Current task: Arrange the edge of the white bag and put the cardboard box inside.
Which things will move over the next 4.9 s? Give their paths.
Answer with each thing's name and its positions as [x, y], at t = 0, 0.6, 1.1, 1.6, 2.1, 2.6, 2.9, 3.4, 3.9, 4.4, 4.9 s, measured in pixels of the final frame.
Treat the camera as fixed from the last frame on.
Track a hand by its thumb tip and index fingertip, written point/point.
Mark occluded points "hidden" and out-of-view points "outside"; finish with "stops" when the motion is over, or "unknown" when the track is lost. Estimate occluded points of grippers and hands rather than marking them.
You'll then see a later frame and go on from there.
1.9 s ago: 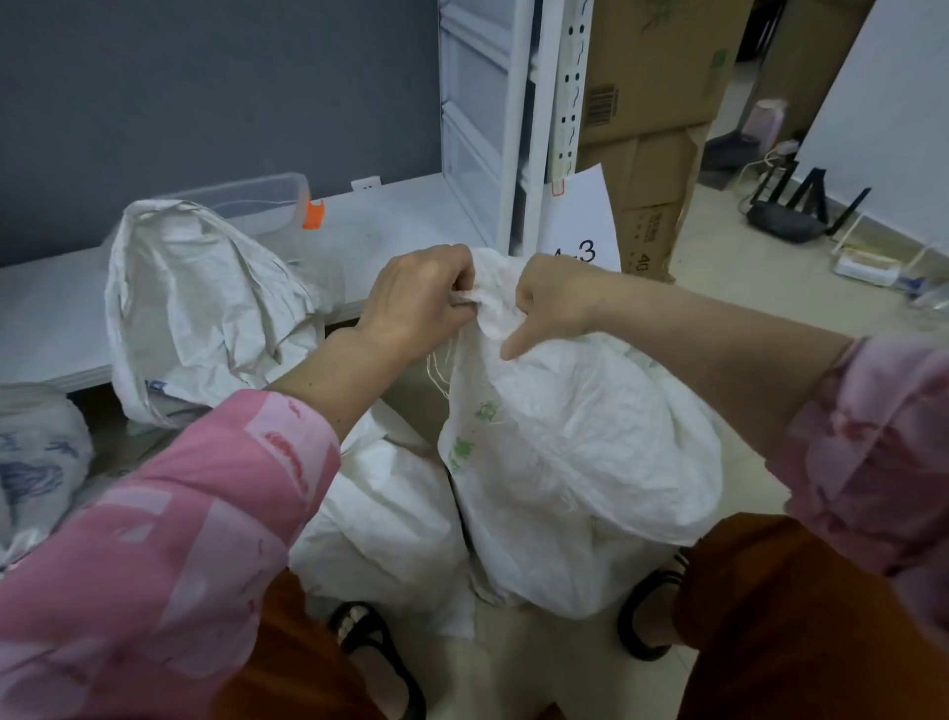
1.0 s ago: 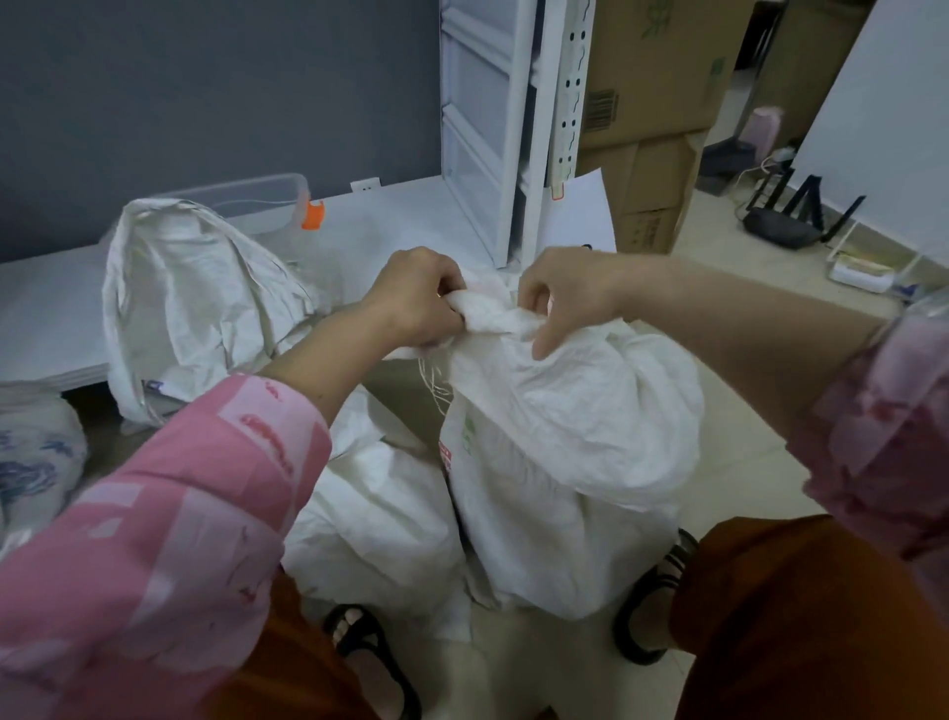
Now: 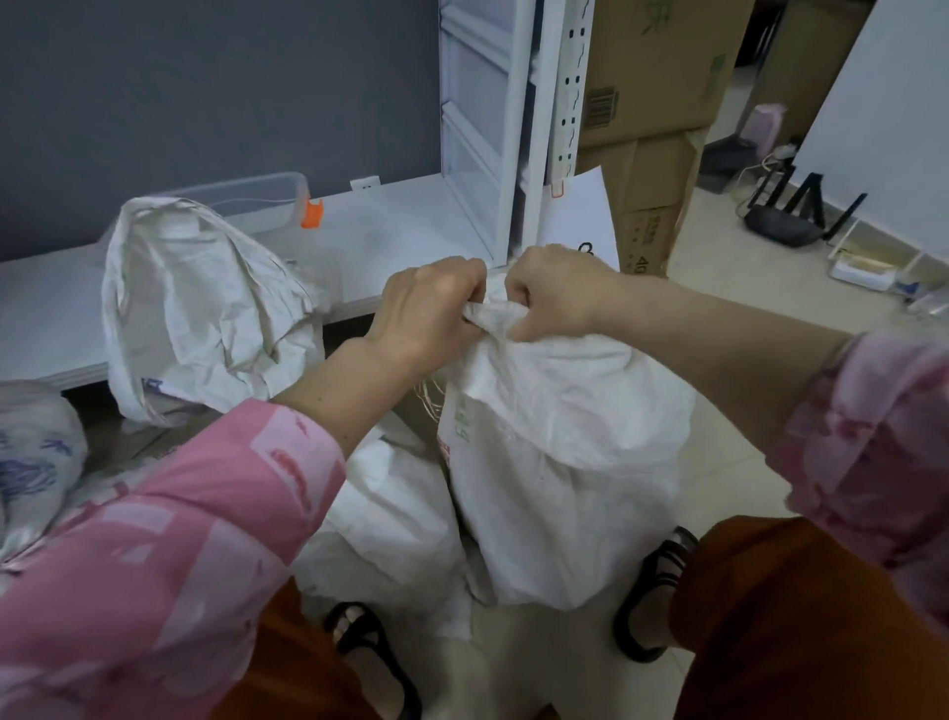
white woven sack: [560, 442] [559, 440] [553, 443] [548, 437] [545, 437] [543, 435] [548, 432] [542, 433] [555, 431] [560, 432] [571, 422]
left hand: [486, 308]/[469, 301] [475, 312]/[475, 307] [472, 340]/[473, 316] [466, 344]/[473, 336] [510, 349]/[498, 339] [505, 375]/[500, 336] [492, 331]/[490, 335] [554, 354]/[533, 336] [510, 355]/[518, 351] [499, 368]/[493, 357] [594, 349]/[564, 347]
right hand: [523, 332]/[536, 318] [504, 338]/[510, 297] [533, 315]/[534, 319] [559, 375]/[549, 342] [527, 352]/[526, 328] [599, 343]/[579, 346] [537, 346]/[545, 310] [613, 332]/[591, 345] [583, 369]/[549, 329] [613, 333]/[609, 346] [633, 348]/[635, 342]

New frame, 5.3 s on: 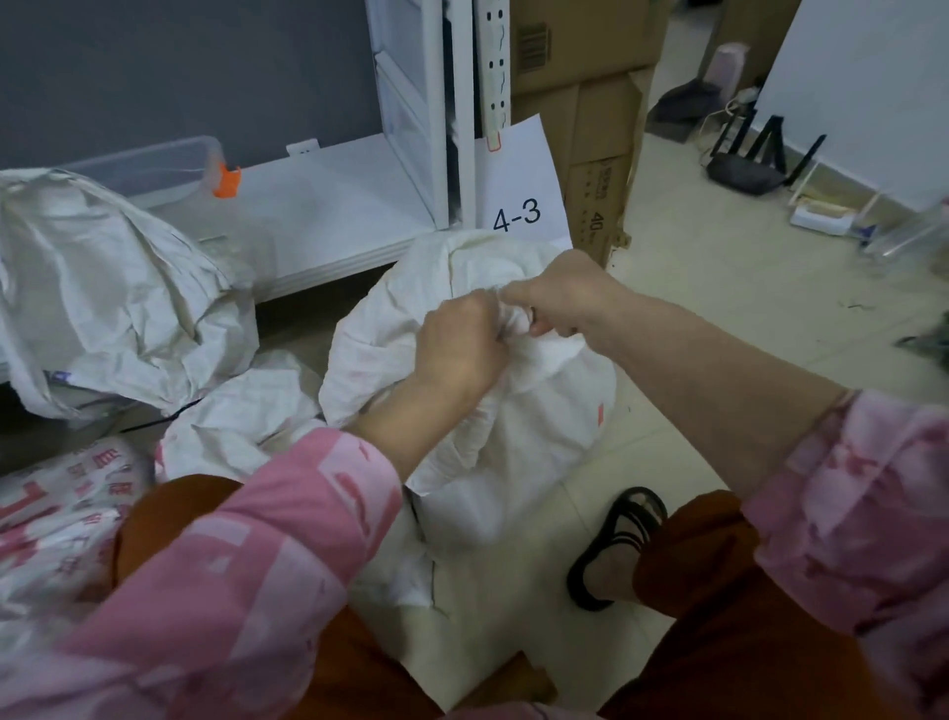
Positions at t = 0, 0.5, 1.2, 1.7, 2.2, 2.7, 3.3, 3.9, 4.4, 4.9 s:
white woven sack: [482, 386] [492, 400] [501, 404] [491, 412] [499, 418] [501, 419] [495, 430] [524, 432] [549, 444] [542, 444]
left hand: [486, 325]/[485, 321] [491, 335]/[494, 296] [490, 316]/[478, 320] [486, 323]/[477, 321] [503, 328]/[500, 315] [505, 308]/[501, 310] [497, 336]/[500, 341] [514, 305]/[520, 318] [576, 310]/[557, 336] [614, 324]/[590, 285]
right hand: [511, 298]/[530, 307] [554, 344]/[538, 333] [602, 315]/[590, 307] [522, 351]/[544, 328] [585, 339]/[591, 333] [580, 327]/[581, 319] [525, 346]/[538, 341] [650, 345]/[644, 339] [649, 346]/[654, 349] [639, 339]/[651, 338]

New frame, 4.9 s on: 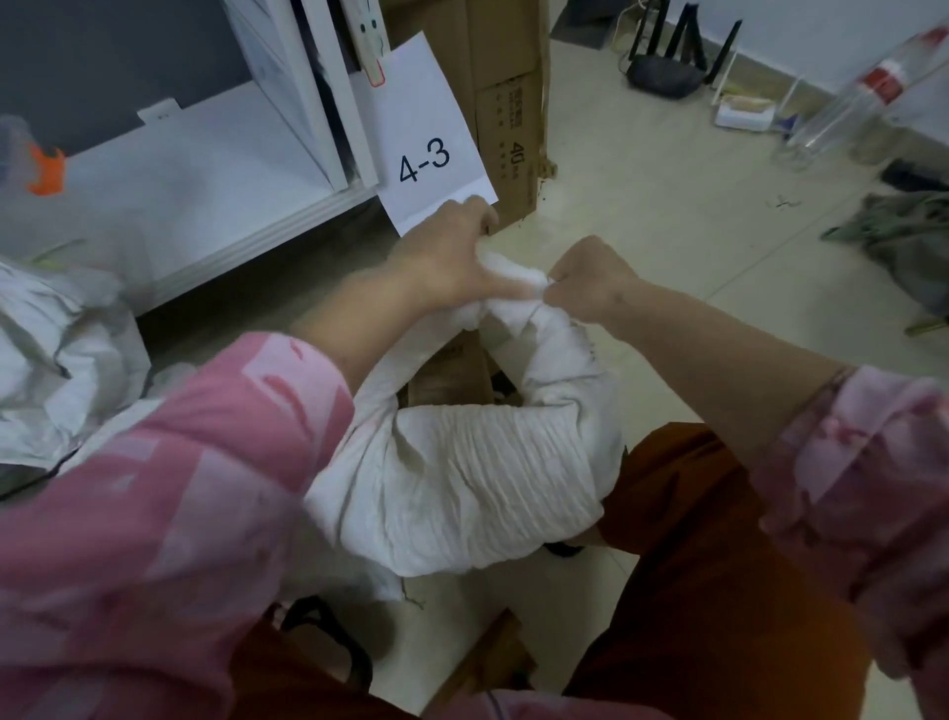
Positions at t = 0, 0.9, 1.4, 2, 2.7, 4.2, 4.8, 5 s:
white woven sack: [474, 430] [491, 433] [492, 439] [496, 457] [501, 466] [478, 467] [430, 420] [420, 431]
left hand: [530, 284]/[499, 240] [503, 248]/[481, 271] [465, 272]/[459, 296] [489, 266]/[445, 282] [443, 259]/[436, 293] [376, 314]/[356, 342] [333, 347]/[304, 343] [325, 356]/[316, 366]
right hand: [562, 294]/[572, 293] [520, 283]/[529, 288] [562, 286]/[562, 284] [522, 255]/[525, 264] [463, 269]/[472, 271] [398, 282]/[409, 287] [390, 378]/[387, 365] [406, 353]/[407, 369]

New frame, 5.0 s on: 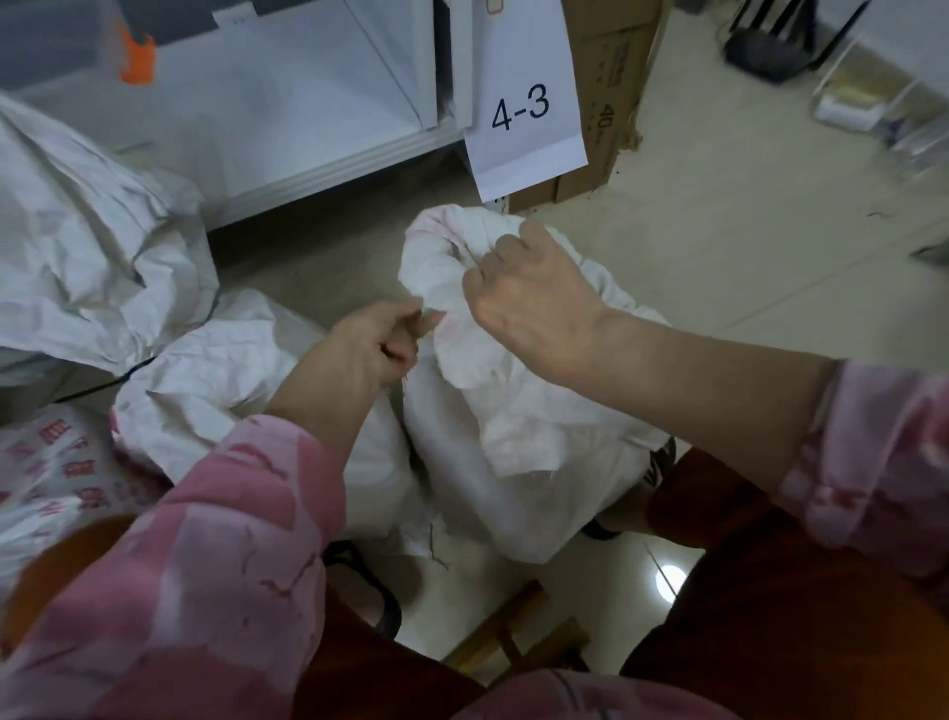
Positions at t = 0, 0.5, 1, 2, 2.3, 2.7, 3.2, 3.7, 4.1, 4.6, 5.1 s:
white woven sack: [526, 393] [520, 417] [523, 434] [524, 437] [524, 415] [520, 420] [512, 410] [509, 407] [520, 403] [506, 386] [494, 389]
left hand: [423, 301]/[417, 309] [463, 360]/[442, 347] [473, 346]/[486, 292] [506, 393]/[518, 363] [501, 367]/[505, 344] [479, 413]/[474, 383] [481, 372]/[485, 365] [499, 419]/[488, 381] [511, 423]/[506, 408] [482, 396]/[485, 370] [464, 397]/[457, 383]
right hand: [540, 308]/[535, 326] [486, 346]/[517, 315] [523, 364]/[524, 387] [571, 382]/[551, 386] [542, 418]/[539, 356] [591, 386]/[568, 393] [535, 423]/[534, 387] [564, 380]/[555, 392] [549, 383]/[549, 404] [569, 348]/[537, 324] [575, 409]/[568, 401]

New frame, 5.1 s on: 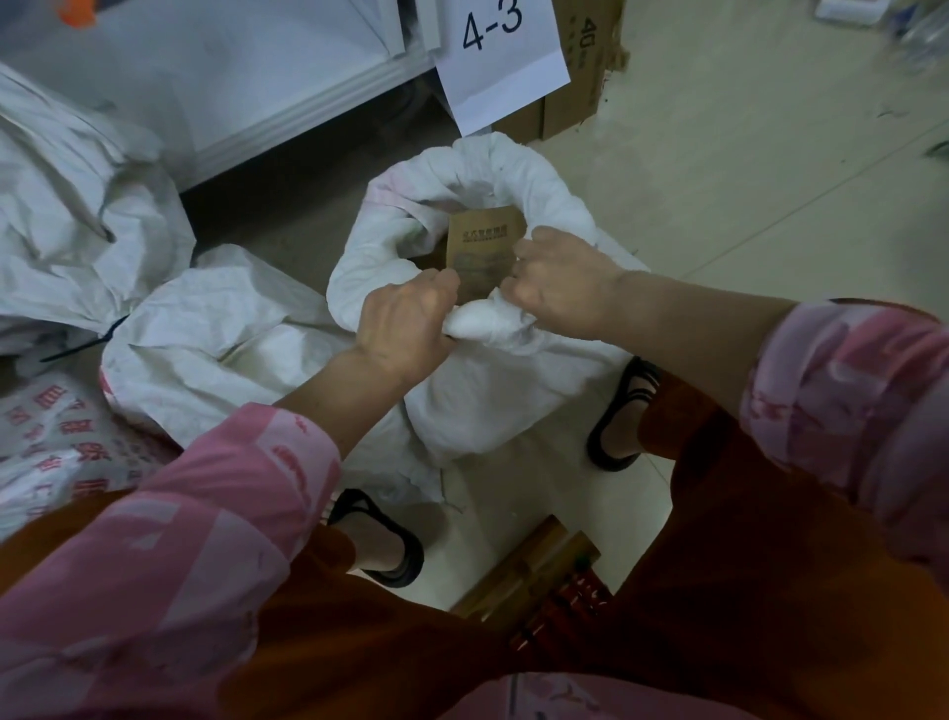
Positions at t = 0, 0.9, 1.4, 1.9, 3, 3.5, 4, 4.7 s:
white woven sack: [482, 304] [495, 288] [512, 300] [497, 286] [531, 311] [534, 330] [539, 315] [555, 331]
left hand: [451, 314]/[442, 300] [491, 287]/[495, 277] [589, 343]/[553, 348] [536, 293]/[532, 292] [567, 245]/[593, 210] [587, 202]/[561, 203] [586, 172]/[565, 185] [564, 168]/[556, 187]
right hand: [569, 318]/[560, 309] [559, 239]/[608, 238] [573, 298]/[600, 285] [600, 251]/[622, 244] [639, 324]/[654, 302] [655, 306]/[657, 295] [603, 215]/[610, 223] [598, 184]/[606, 159]

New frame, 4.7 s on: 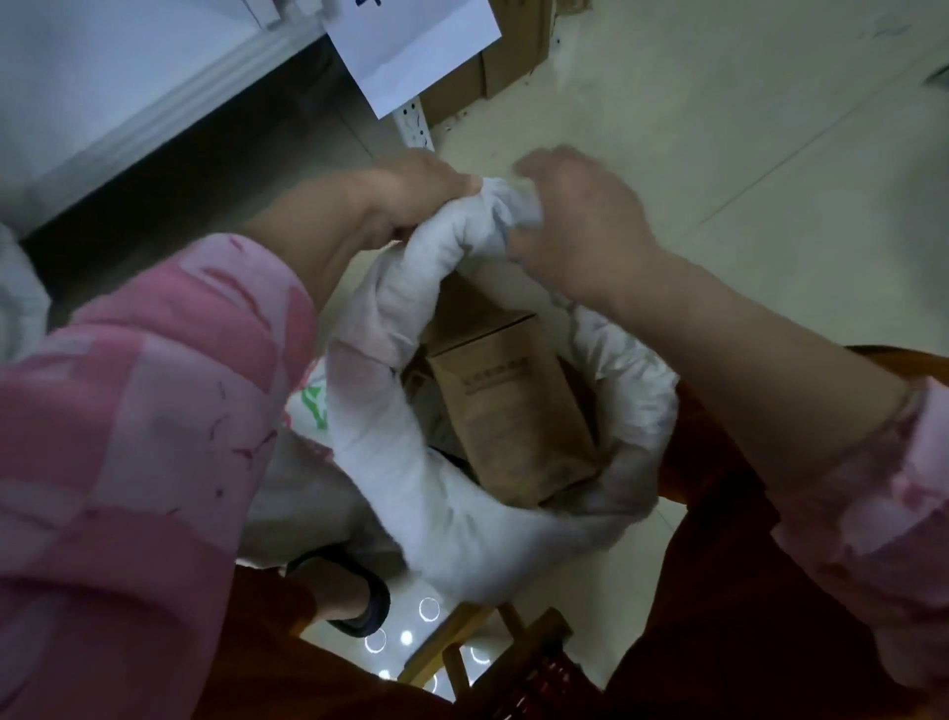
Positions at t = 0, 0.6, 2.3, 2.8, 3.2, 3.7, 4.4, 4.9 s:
white woven sack: [486, 398] [487, 390] [492, 365] [473, 325] [475, 327] [456, 347] [453, 349] [449, 362]
left hand: [480, 186]/[473, 210] [462, 174]/[414, 196] [392, 227]/[400, 255] [363, 284]/[340, 274] [335, 312]/[332, 311] [378, 354]/[375, 359] [338, 376]/[339, 367] [422, 416]/[398, 409]
right hand: [520, 214]/[529, 174] [517, 192]/[527, 205] [438, 194]/[443, 186] [399, 220]/[413, 188] [363, 358]/[390, 317] [376, 348]/[375, 345] [434, 383]/[430, 376] [426, 432]/[431, 416]

